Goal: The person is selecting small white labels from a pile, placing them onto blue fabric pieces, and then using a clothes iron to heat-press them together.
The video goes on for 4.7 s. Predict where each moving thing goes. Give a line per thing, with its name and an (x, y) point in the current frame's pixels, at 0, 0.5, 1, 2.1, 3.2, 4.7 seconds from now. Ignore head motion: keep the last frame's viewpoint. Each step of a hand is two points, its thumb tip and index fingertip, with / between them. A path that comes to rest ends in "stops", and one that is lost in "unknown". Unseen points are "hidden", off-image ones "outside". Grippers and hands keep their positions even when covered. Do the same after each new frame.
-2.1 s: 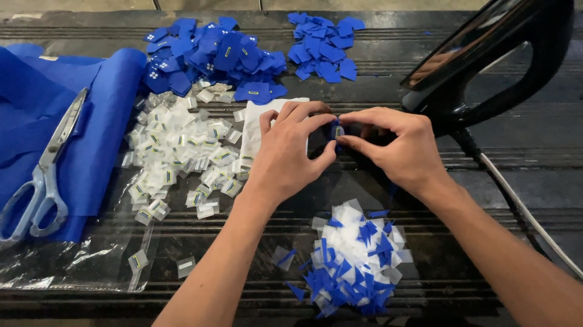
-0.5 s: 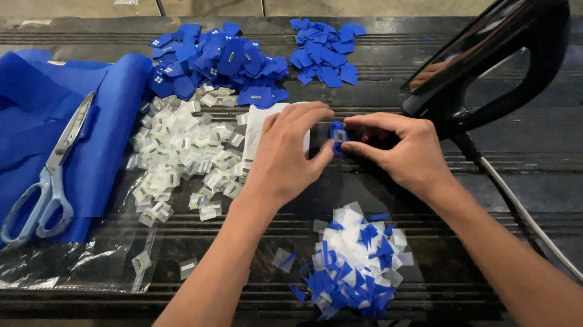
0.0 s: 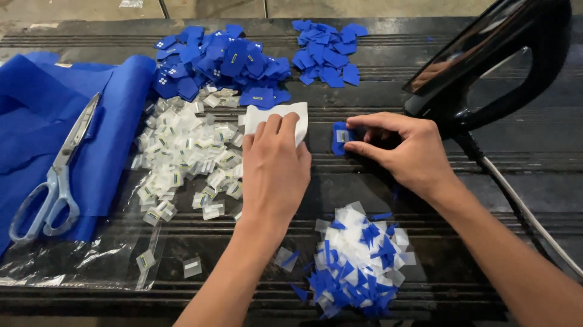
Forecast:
white pressing cloth: (275, 132) (303, 97) (332, 124) (343, 142) (349, 145) (348, 144)
left hand: (299, 146)/(295, 120) (301, 113)/(299, 82) (354, 137)/(359, 107) (337, 148)/(331, 128) (336, 155)/(332, 130) (336, 157)/(330, 131)
right hand: (350, 147)/(349, 121) (351, 134)/(355, 109) (380, 114)/(355, 109) (354, 142)/(352, 128) (368, 149)/(367, 142) (517, 57)/(515, 61)

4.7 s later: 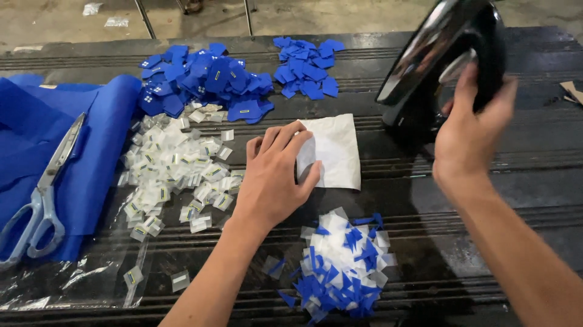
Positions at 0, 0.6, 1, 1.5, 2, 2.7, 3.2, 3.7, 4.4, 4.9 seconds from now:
black clothes iron: (443, 73) (426, 120) (425, 147) (430, 148) (425, 141) (419, 142) (419, 140) (421, 146) (430, 62) (438, 61)
right hand: (472, 69)/(473, 72) (411, 65)/(445, 88) (389, 103)/(430, 114) (386, 114)/(429, 115) (380, 111)/(418, 113) (376, 110)/(413, 113) (376, 112)/(414, 114) (378, 113)/(416, 123) (500, 31)/(472, 57) (508, 48)/(473, 74)

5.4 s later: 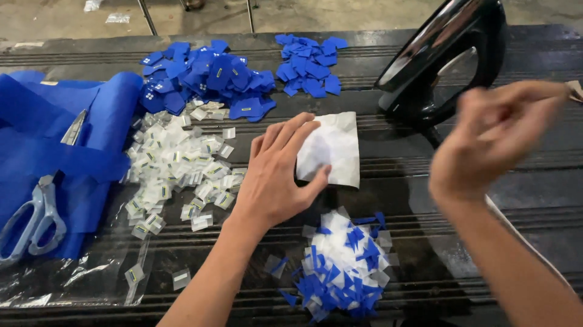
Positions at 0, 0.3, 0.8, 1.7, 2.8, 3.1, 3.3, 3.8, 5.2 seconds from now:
white pressing cloth: (328, 150) (328, 150) (328, 150) (325, 128) (256, 142) (256, 140) (253, 151) (258, 151) (247, 151)
left hand: (327, 168)/(320, 125) (329, 191)/(328, 146) (328, 182)/(328, 150) (312, 144)/(318, 141) (291, 149)/(279, 149) (275, 140)/(275, 157) (268, 138)/(272, 156) (262, 142)/(253, 121) (319, 154)/(325, 115)
right hand: (483, 96)/(496, 104) (368, 133)/(372, 124) (364, 134)/(362, 128) (338, 158)/(329, 148) (330, 157)/(330, 147) (325, 160)/(331, 149) (327, 159)/(330, 148) (319, 170)/(317, 154) (327, 154)/(328, 126)

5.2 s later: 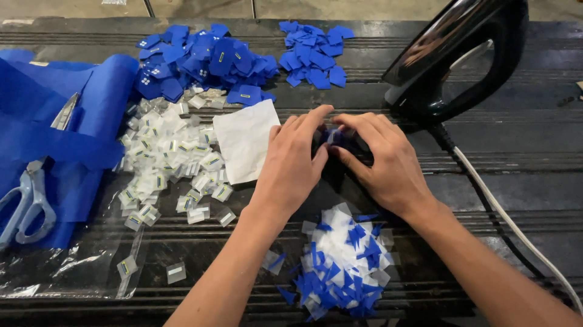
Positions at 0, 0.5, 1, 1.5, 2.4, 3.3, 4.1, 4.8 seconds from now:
left hand: (323, 147)/(330, 106) (326, 143)/(321, 97) (324, 140)/(310, 96) (323, 132)/(314, 101) (323, 134)/(310, 104) (321, 130)/(307, 102) (336, 147)/(307, 95) (291, 150)/(282, 119)
right hand: (331, 147)/(333, 118) (335, 143)/(339, 118) (336, 143)/(338, 126) (338, 140)/(337, 122) (340, 147)/(337, 131) (338, 145)/(336, 133) (342, 136)/(341, 130) (342, 139)/(341, 135)

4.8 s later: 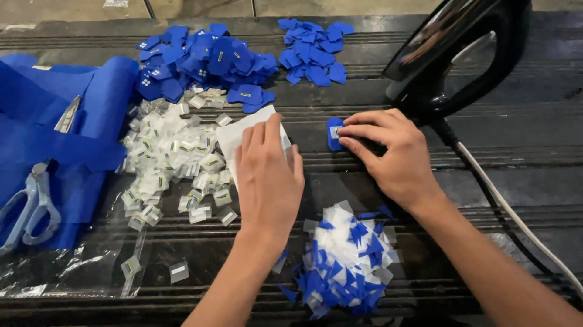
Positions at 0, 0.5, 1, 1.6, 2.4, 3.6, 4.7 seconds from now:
black clothes iron: (457, 58) (457, 58) (457, 58) (457, 58) (463, 42) (430, 134) (437, 121)
white pressing cloth: (253, 144) (258, 128) (315, 127) (315, 133) stops
left hand: (290, 149)/(280, 117) (289, 133)/(284, 125) (370, 143)/(348, 119) (321, 146)/(312, 128) (316, 151)/(311, 130) (319, 156)/(304, 126) (320, 156)/(304, 128)
right hand: (341, 137)/(341, 133) (337, 139)/(334, 133) (369, 115)/(365, 110) (335, 145)/(337, 139) (502, 29)/(491, 59) (378, 105)/(416, 111) (398, 76)/(424, 86)

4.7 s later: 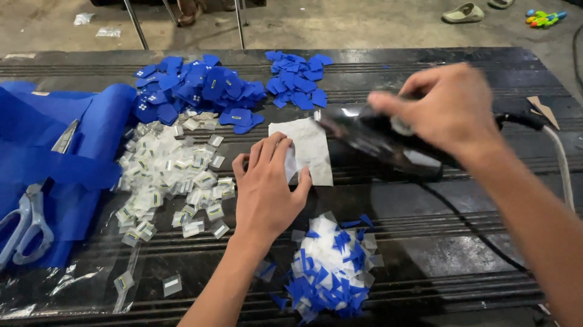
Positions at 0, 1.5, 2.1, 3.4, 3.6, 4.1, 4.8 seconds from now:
black clothes iron: (405, 138) (415, 85) stops
white pressing cloth: (301, 152) (300, 137) (299, 137) (249, 161) stops
left hand: (306, 171)/(291, 146) (303, 154)/(306, 158) (305, 153)/(305, 154) (313, 156)/(303, 122) (310, 154)/(302, 125) (306, 155)/(299, 123) (305, 158)/(295, 123)
right hand: (370, 101)/(393, 109) (341, 161)/(338, 159) (328, 163)/(321, 159) (315, 154)/(316, 128) (313, 156)/(318, 130) (312, 152)/(312, 141) (315, 149)/(312, 140)

